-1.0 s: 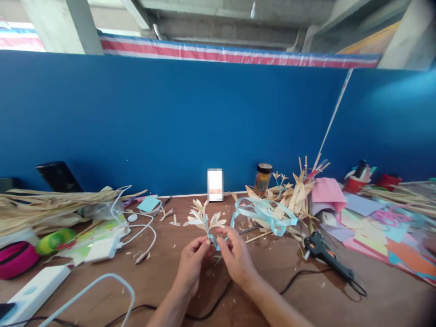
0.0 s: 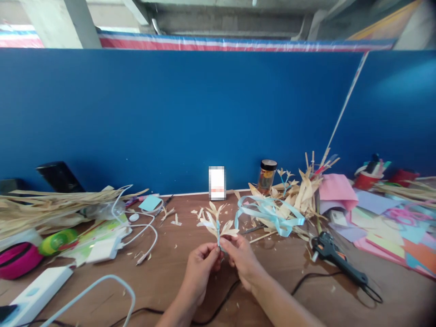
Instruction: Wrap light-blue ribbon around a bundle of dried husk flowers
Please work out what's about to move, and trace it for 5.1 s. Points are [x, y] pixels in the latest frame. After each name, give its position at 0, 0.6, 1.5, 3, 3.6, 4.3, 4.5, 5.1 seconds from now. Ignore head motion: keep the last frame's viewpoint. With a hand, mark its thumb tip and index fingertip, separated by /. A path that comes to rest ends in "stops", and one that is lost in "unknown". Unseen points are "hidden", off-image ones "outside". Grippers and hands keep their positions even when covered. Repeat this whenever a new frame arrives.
left hand: [221, 247]/[224, 250] [225, 250]/[227, 259] [218, 247]/[220, 249] [219, 248]/[218, 244] [219, 248]/[221, 251] [220, 250]/[224, 248] [220, 249]/[224, 250] [221, 251]/[224, 245]
right hand: [220, 239]/[221, 240] [220, 240]/[222, 253] [222, 240]/[221, 238] [219, 244]/[219, 247] [219, 244]/[221, 243] [220, 244]/[219, 247] stops

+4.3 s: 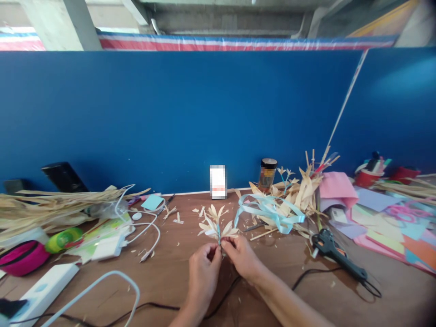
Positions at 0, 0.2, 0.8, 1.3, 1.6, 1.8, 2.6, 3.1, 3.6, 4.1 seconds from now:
left hand: [221, 246]/[225, 245] [221, 246]/[225, 247] [222, 248]/[225, 242] [223, 247]/[226, 241] [223, 248]/[221, 247] [223, 249]/[220, 249] [223, 246]/[224, 249] [222, 246]/[225, 245] [224, 247]/[225, 249] [224, 254]/[223, 257]
right hand: [221, 241]/[220, 244] [222, 240]/[220, 244] [223, 243]/[222, 247] [224, 241]/[223, 245] [223, 242]/[222, 247] [222, 243]/[221, 246] [223, 240]/[221, 242] [223, 242]/[221, 246] [223, 242]/[224, 247] [226, 249]/[225, 250]

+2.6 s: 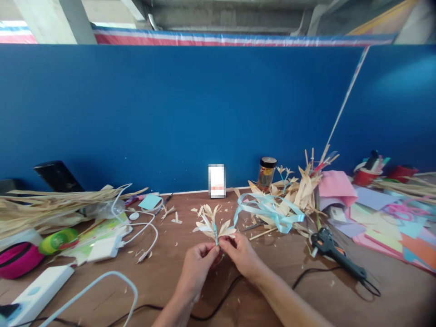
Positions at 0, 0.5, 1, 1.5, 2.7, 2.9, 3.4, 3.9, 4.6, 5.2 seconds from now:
dried husk flower bundle: [215, 226] [216, 226] [218, 227] [223, 229] [223, 226] [226, 226] [220, 224] [217, 224] stops
left hand: [222, 246]/[223, 250] [221, 247]/[224, 245] [223, 248]/[224, 249] [223, 255]/[222, 257] [220, 249]/[221, 251] [224, 252]/[227, 253] [223, 248]/[223, 242] [221, 248]/[219, 236] [221, 246]/[220, 240] [221, 246]/[221, 241]
right hand: [222, 240]/[220, 242] [222, 243]/[220, 246] [222, 243]/[223, 248] [225, 250]/[224, 250] [220, 244]/[220, 250] [223, 244]/[222, 249] [223, 242]/[223, 246] [221, 241]/[221, 247] [220, 242]/[219, 246] [221, 244]/[222, 250]

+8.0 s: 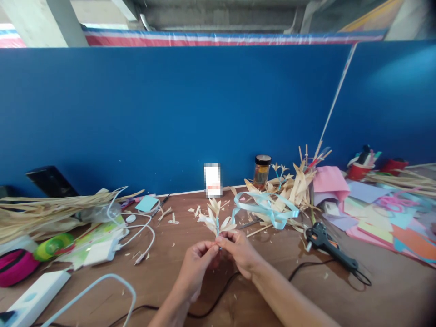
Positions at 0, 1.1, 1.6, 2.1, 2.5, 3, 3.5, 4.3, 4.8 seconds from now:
dried husk flower bundle: [216, 223] [218, 222] [211, 224] [212, 224] [209, 222] [213, 226] [208, 225] [216, 225] [208, 229]
light-blue ribbon: [219, 235] [219, 235] [216, 238] [215, 240] [214, 238] [223, 248] [224, 251] [220, 239] [215, 237]
left hand: [219, 245]/[220, 253] [219, 246]/[219, 240] [219, 247]/[220, 253] [218, 246]/[216, 252] [217, 244]/[217, 247] [221, 249]/[221, 252] [218, 245]/[216, 247] [222, 248]/[221, 256] [220, 249]/[219, 251]
right hand: [217, 239]/[221, 243] [221, 239]/[220, 243] [218, 242]/[219, 245] [217, 241]/[218, 245] [219, 240]/[219, 246] [220, 238]/[221, 239] [223, 230]/[225, 227] [220, 240]/[221, 240] [219, 241]/[214, 244]

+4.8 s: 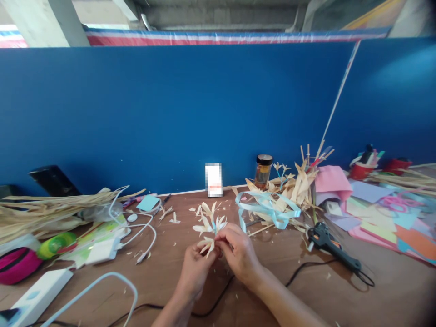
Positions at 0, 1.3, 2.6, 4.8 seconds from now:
dried husk flower bundle: [210, 228] [213, 229] [201, 226] [189, 229]
light-blue ribbon: [217, 236] [224, 246] [211, 237] [215, 239]
small husk petal sprig: [166, 213] [166, 213] [166, 213] [164, 198]
left hand: [221, 248]/[221, 251] [224, 248]/[222, 250] [208, 238]/[208, 242] [197, 236]/[199, 242]
right hand: [220, 241]/[216, 243] [222, 238]/[224, 222] [217, 243]/[215, 239] [176, 200]/[175, 202]

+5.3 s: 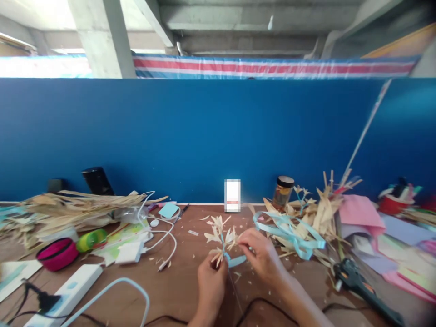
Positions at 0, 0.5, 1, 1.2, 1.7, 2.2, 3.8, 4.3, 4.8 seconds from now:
small husk petal sprig: [235, 241] [246, 247] [245, 249] [246, 250] [245, 251] [241, 242] hidden hidden [235, 242]
left hand: [228, 256]/[228, 261] [233, 259]/[233, 263] [236, 259]/[234, 265] [234, 258]/[233, 264] [232, 257]/[232, 263] [228, 255]/[228, 255] unknown
right hand: [245, 244]/[238, 245] [251, 251]/[242, 252] [248, 253]/[241, 253] [248, 251]/[242, 252] [249, 252]/[240, 251] [244, 250]/[248, 239] unknown

